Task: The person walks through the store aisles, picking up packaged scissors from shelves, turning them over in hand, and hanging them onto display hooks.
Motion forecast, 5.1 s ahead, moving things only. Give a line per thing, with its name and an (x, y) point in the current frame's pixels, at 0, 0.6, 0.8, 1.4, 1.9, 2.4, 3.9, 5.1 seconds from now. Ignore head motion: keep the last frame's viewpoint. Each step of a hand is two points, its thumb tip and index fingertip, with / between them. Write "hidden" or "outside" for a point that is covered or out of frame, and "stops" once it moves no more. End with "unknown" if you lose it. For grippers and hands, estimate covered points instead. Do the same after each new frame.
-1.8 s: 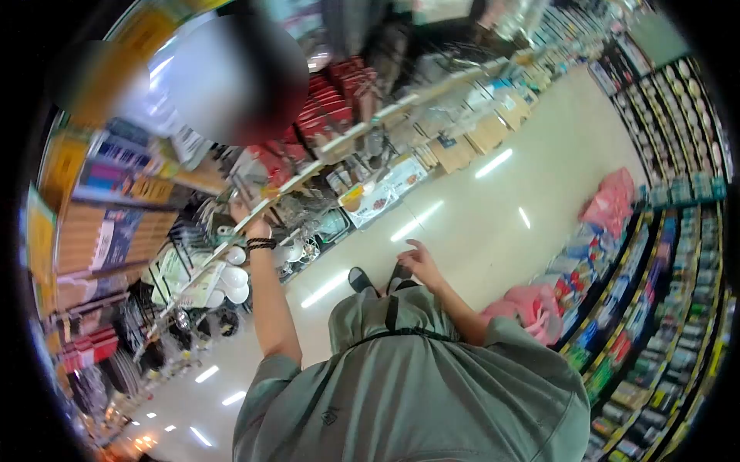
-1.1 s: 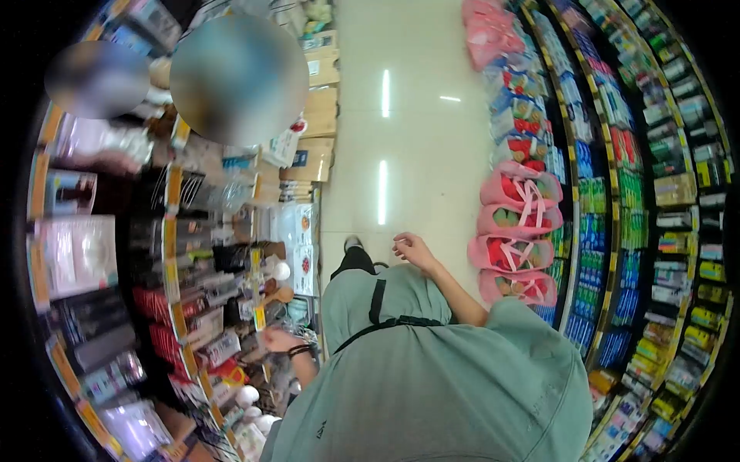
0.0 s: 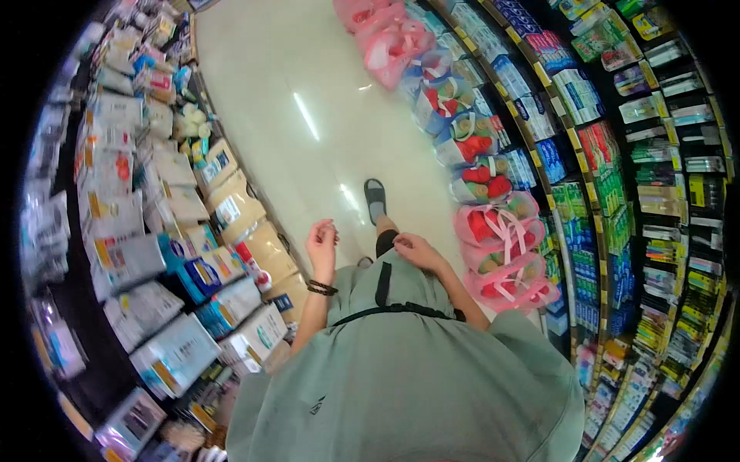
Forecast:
left hand: (332, 227)/(332, 222) (303, 87)/(304, 84) (286, 62)/(287, 61) outside outside outside outside unknown
right hand: (396, 246)/(395, 243) (355, 64)/(354, 70) (328, 37)/(329, 42) outside outside outside outside unknown

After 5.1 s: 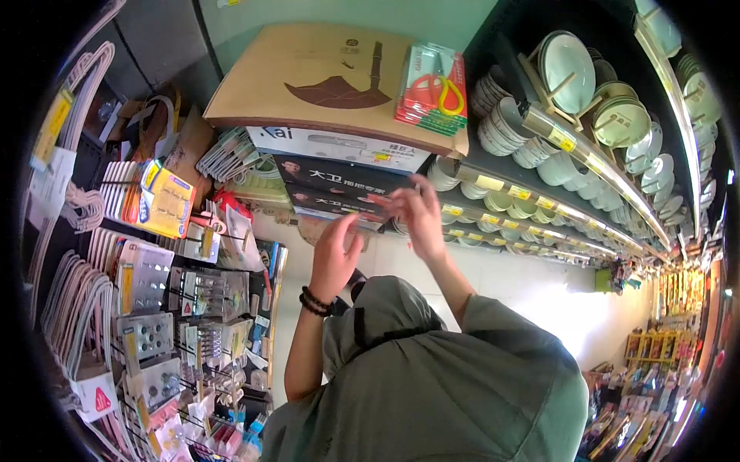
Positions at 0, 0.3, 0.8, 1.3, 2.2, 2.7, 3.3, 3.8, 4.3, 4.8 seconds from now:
packaged scissors with red and yellow handles: (435, 82) (435, 82) (437, 60) (402, 25) (268, 458) outside outside outside outside hidden
left hand: (359, 236)/(357, 218) (411, 145)/(406, 121) (436, 84)/(407, 56) (398, 87)/(381, 51) outside/(307, 461) outside outside outside outside unknown
right hand: (410, 193)/(411, 178) (463, 137)/(467, 127) (464, 107)/(461, 107) (423, 112)/(414, 105) (290, 442)/(285, 443) outside outside outside outside unknown

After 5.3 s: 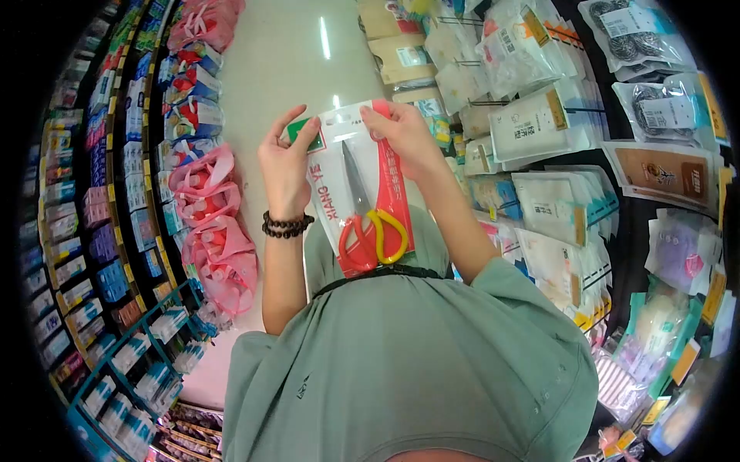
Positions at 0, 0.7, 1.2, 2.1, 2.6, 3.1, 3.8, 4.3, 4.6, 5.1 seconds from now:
packaged scissors with red and yellow handles: (357, 194) (330, 33) outside outside outside outside hidden hidden hidden outside
left hand: (316, 125)/(306, 109) (308, 13)/(311, 18) outside outside outside unknown
right hand: (363, 111)/(363, 121) (353, 30)/(347, 41) outside outside outside unknown

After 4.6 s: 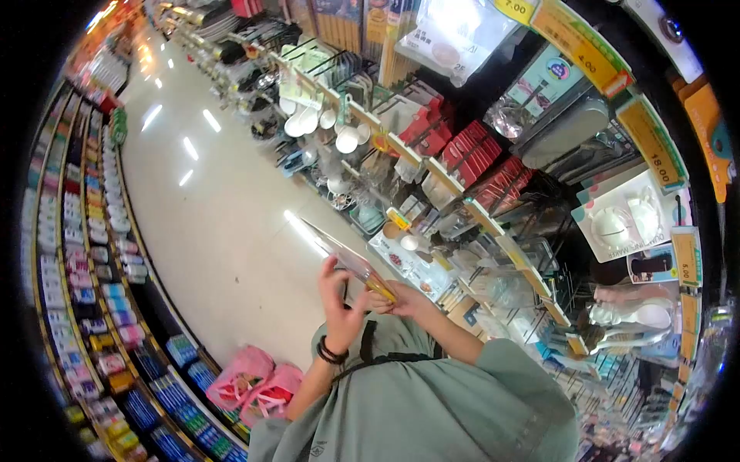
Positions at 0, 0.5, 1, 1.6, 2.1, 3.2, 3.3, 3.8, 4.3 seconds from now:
packaged scissors with red and yellow handles: (350, 261) (356, 212) (367, 177) (365, 172) (372, 161) (397, 129) stops
left hand: (366, 292)/(347, 270) (336, 180)/(342, 175) (353, 139)/(358, 139) (351, 140)/(358, 135) (360, 126)/(365, 125) (376, 117)/(378, 114) (378, 123)/(380, 115) (374, 143)/(374, 139) (381, 243)/(390, 237)
right hand: (375, 278)/(362, 290) (361, 243)/(344, 247) (389, 203)/(367, 204) (395, 198)/(370, 197) (395, 188)/(374, 185) (388, 226)/(384, 223) (387, 243)/(382, 240) (386, 290)/(384, 283) (401, 359)/(399, 351)

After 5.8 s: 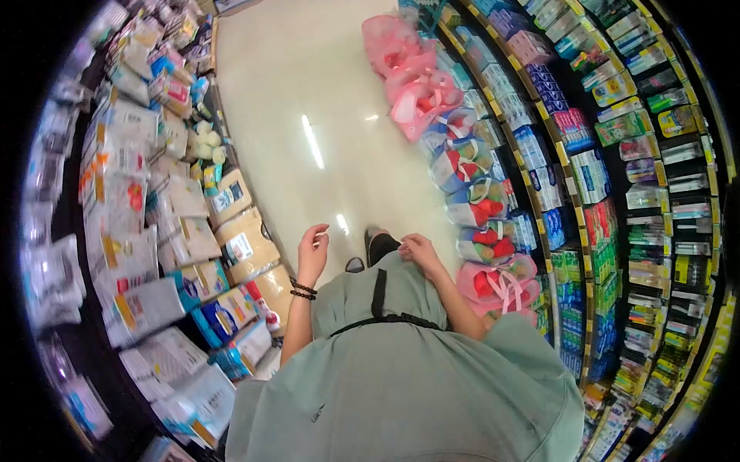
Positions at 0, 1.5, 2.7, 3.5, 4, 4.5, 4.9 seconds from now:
left hand: (326, 236)/(326, 227) outside outside outside unknown
right hand: (407, 239)/(401, 241) outside outside outside outside outside outside

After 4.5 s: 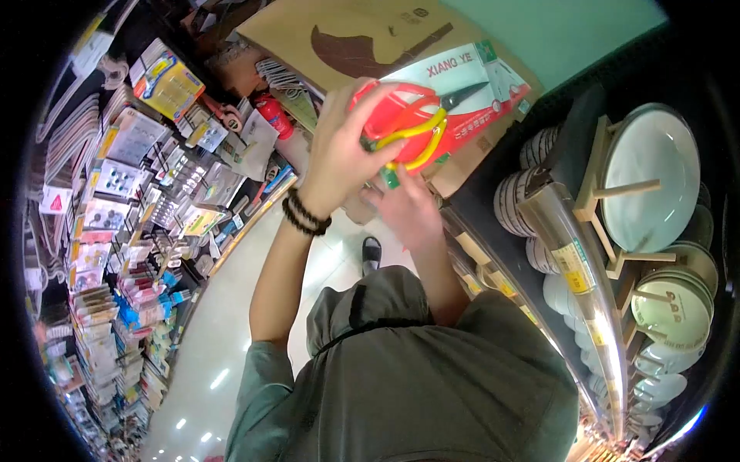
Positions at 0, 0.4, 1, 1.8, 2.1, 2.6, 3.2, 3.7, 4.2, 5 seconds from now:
packaged scissors with red and yellow handles: (437, 110) (274, 216) (299, 430) (169, 396) (166, 403) (162, 419) (156, 436) (149, 440) (146, 447) (149, 458)
left hand: (398, 140)/(390, 86) (242, 326)/(210, 315) (251, 429)/(242, 422) (158, 407)/(158, 404) (159, 419)/(159, 412) (158, 437)/(157, 433) (149, 446)/(153, 447) (142, 448)/(147, 452) (143, 456)/(147, 458) outside
right hand: (406, 165)/(389, 140) (282, 323)/(262, 298) (252, 415)/(237, 416) (148, 395)/(152, 394) (147, 408)/(152, 408) (149, 431)/(151, 428) (142, 440)/(144, 438) (137, 442)/(138, 441) (138, 451)/(139, 450) (140, 460)/(142, 459)

